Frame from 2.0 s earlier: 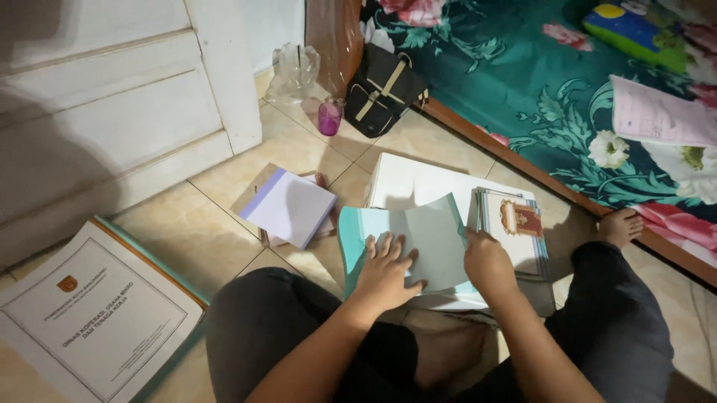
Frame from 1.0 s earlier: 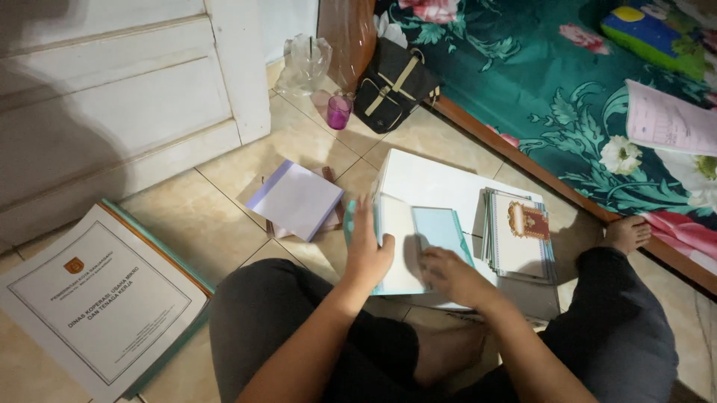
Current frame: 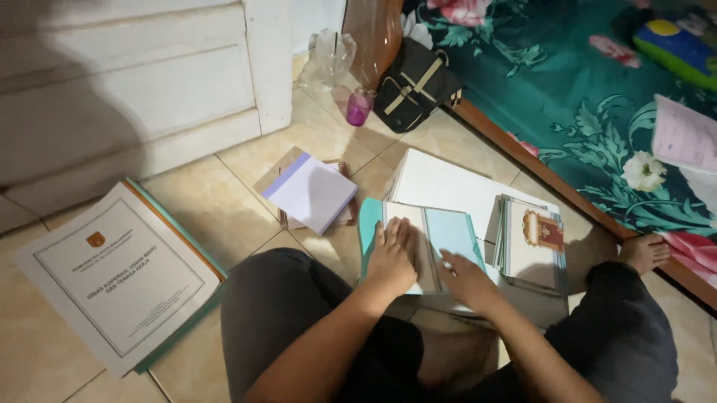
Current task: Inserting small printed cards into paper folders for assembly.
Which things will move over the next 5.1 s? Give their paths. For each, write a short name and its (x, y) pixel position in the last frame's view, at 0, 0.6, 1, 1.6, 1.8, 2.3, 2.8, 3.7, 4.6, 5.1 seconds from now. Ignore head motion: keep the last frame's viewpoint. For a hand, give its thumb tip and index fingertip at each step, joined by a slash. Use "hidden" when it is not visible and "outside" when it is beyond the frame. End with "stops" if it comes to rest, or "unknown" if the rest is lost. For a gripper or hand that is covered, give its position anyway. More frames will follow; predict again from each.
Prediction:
teal and cream printed card: (408, 246) (431, 239) (398, 240) (396, 246) (390, 242) (390, 232) (504, 212) (536, 240) stops
teal and cream printed card: (453, 235) (453, 235) (453, 235) (453, 235) (453, 235) (453, 235) (453, 235) (427, 240) (404, 243) (407, 246)
left hand: (416, 259)/(412, 230) (411, 253)/(408, 247) (396, 257)/(397, 252) (400, 246)/(404, 225) (397, 243)/(401, 224) (375, 219)/(360, 205) (432, 245)/(431, 226) (441, 275)/(432, 254) (416, 256)/(411, 232) (409, 257)/(410, 223)
right hand: (436, 272)/(445, 263) (463, 250)/(471, 235) (421, 256)/(416, 257) (402, 239)/(404, 214) (404, 300)/(418, 268) (407, 268)/(406, 247) (528, 235)/(529, 227) (469, 254)/(485, 242) (416, 232)/(420, 210) (427, 262)/(442, 245)

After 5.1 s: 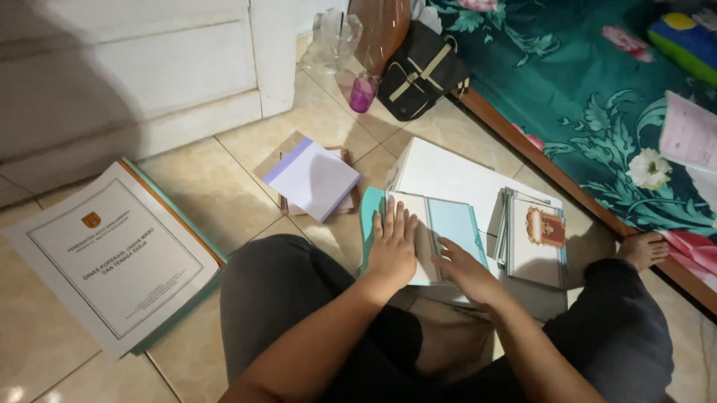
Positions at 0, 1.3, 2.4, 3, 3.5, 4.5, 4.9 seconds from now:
teal and cream printed card: (411, 237) (417, 233) (418, 235) (479, 217) (534, 241) stops
teal and cream printed card: (454, 227) (454, 227) (454, 227) (454, 227) (437, 233) (437, 229) (408, 237)
left hand: (410, 249)/(413, 215) (413, 242)/(421, 212) (412, 247)/(409, 229) (412, 243)/(412, 223) (444, 267)/(438, 242) (443, 267)/(440, 245) (419, 244)/(421, 215)
right hand: (428, 254)/(443, 239) (416, 270)/(417, 252) (438, 240)/(441, 241) (507, 227)/(507, 220) (473, 248)/(487, 242) (491, 236)/(483, 229) (431, 279)/(426, 251)

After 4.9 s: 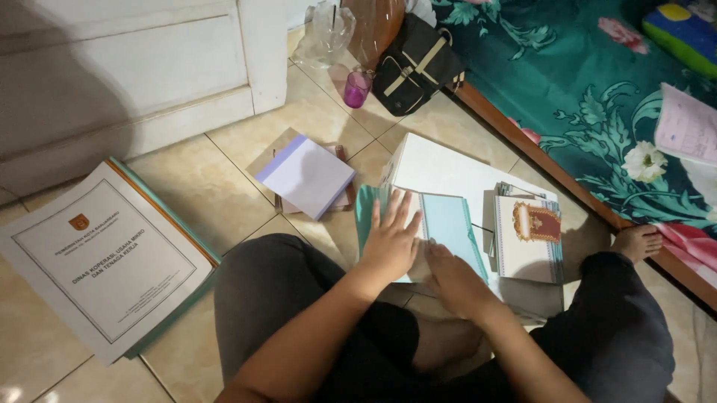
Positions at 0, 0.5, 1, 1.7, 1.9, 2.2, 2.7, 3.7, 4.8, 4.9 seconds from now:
teal and cream printed card: (402, 234) (404, 232) (409, 235) (406, 232) (415, 223) (436, 224) (400, 232) (415, 228) (537, 225) (541, 230)
left hand: (416, 239)/(418, 210) (408, 248)/(409, 228) (411, 247)/(411, 226) (423, 269)/(418, 240) (429, 260)/(427, 253) (417, 264)/(417, 241) (374, 212)/(381, 179) (378, 209)/(362, 195) (441, 267)/(438, 243) (442, 267)/(438, 242)
right hand: (428, 275)/(423, 246) (430, 239)/(423, 225) (426, 241)/(435, 239) (433, 242)/(434, 236) (445, 246)/(445, 228) (475, 241)/(478, 230) (399, 277)/(408, 243) (413, 281)/(417, 250) (546, 230)/(565, 224) (509, 225)/(521, 227)

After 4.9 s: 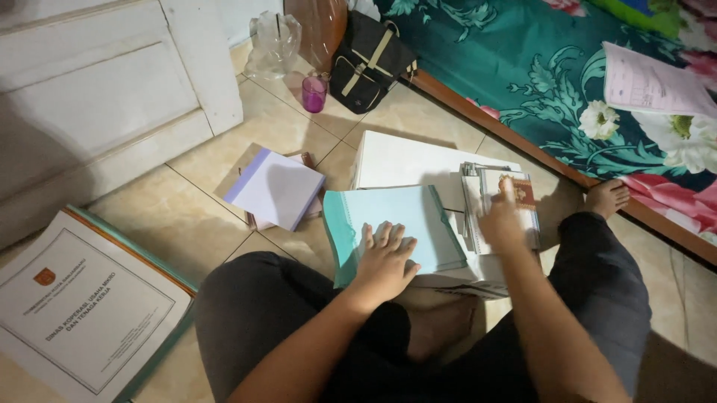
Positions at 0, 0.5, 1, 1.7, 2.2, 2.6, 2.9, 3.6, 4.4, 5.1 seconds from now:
teal and cream printed card: (395, 231) (393, 232) (396, 231) (389, 231) (372, 231) (380, 238) (377, 237) (387, 234) (357, 245) (361, 239)
left hand: (420, 266)/(414, 241) (421, 268)/(406, 238) (425, 272)/(405, 241) (420, 267)/(405, 243) (373, 218)/(343, 193) (392, 242)/(385, 218) (385, 241)/(382, 215) (384, 238)/(377, 213) (355, 217)/(353, 197) (371, 233)/(364, 207)
right hand: (484, 210)/(496, 210) (441, 235)/(450, 224) (455, 233)/(463, 222) (436, 232)/(441, 215) (401, 250)/(389, 227) (401, 240)/(394, 217) (394, 243)/(392, 214) (410, 243)/(413, 237) (373, 276)/(374, 244) (603, 206)/(614, 203)

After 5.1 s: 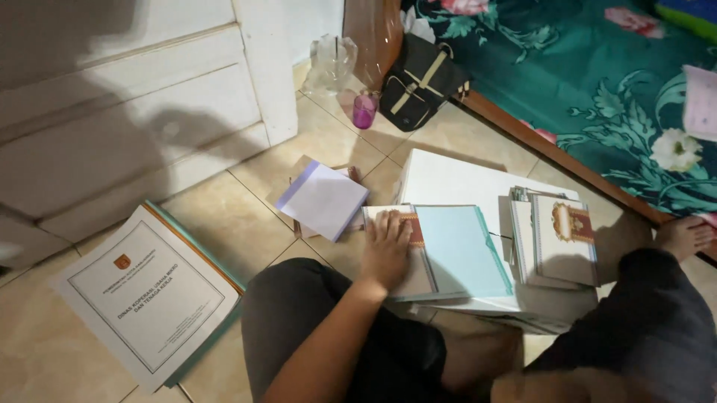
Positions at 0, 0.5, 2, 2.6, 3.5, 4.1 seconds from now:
teal and cream printed card: (400, 251) (401, 250) (402, 245) (448, 232) (553, 237) (553, 237)
teal and cream printed card: (460, 250) (460, 250) (460, 250) (460, 250) (433, 247) (438, 246)
left hand: (411, 245)/(405, 219) (408, 247)/(405, 221) (383, 217)/(363, 202) (417, 230)/(404, 214) (451, 281)/(444, 253) (451, 280)/(445, 256)
right hand: (669, 236)/(683, 233) (685, 215)/(705, 215) (422, 310)/(430, 272) (479, 254)/(478, 244) (487, 259)/(500, 251) (496, 253)/(501, 245)

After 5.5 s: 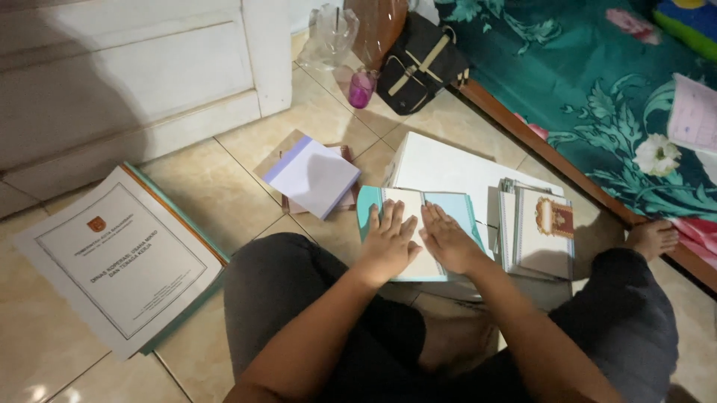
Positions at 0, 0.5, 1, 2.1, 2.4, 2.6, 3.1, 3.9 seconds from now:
teal and cream printed card: (406, 234) (401, 228) (402, 226) (466, 198) (530, 179) (456, 202) (458, 202) (481, 196)
teal and cream printed card: hidden hidden hidden (414, 210) (425, 228) (412, 250) (427, 262) (427, 262)
left hand: (421, 247)/(412, 220) (401, 229)/(402, 205) (402, 222)/(387, 187) (396, 206)/(393, 200) (401, 218)/(395, 200) (396, 211)/(390, 188) (423, 225)/(404, 197) (421, 210)/(416, 203)
right hand: (424, 232)/(424, 206) (415, 238)/(432, 219) (437, 225)/(438, 220) (503, 205)/(501, 202) (564, 210)/(557, 203) (491, 215)/(490, 213) (472, 214)/(468, 209) (470, 216)/(468, 210)

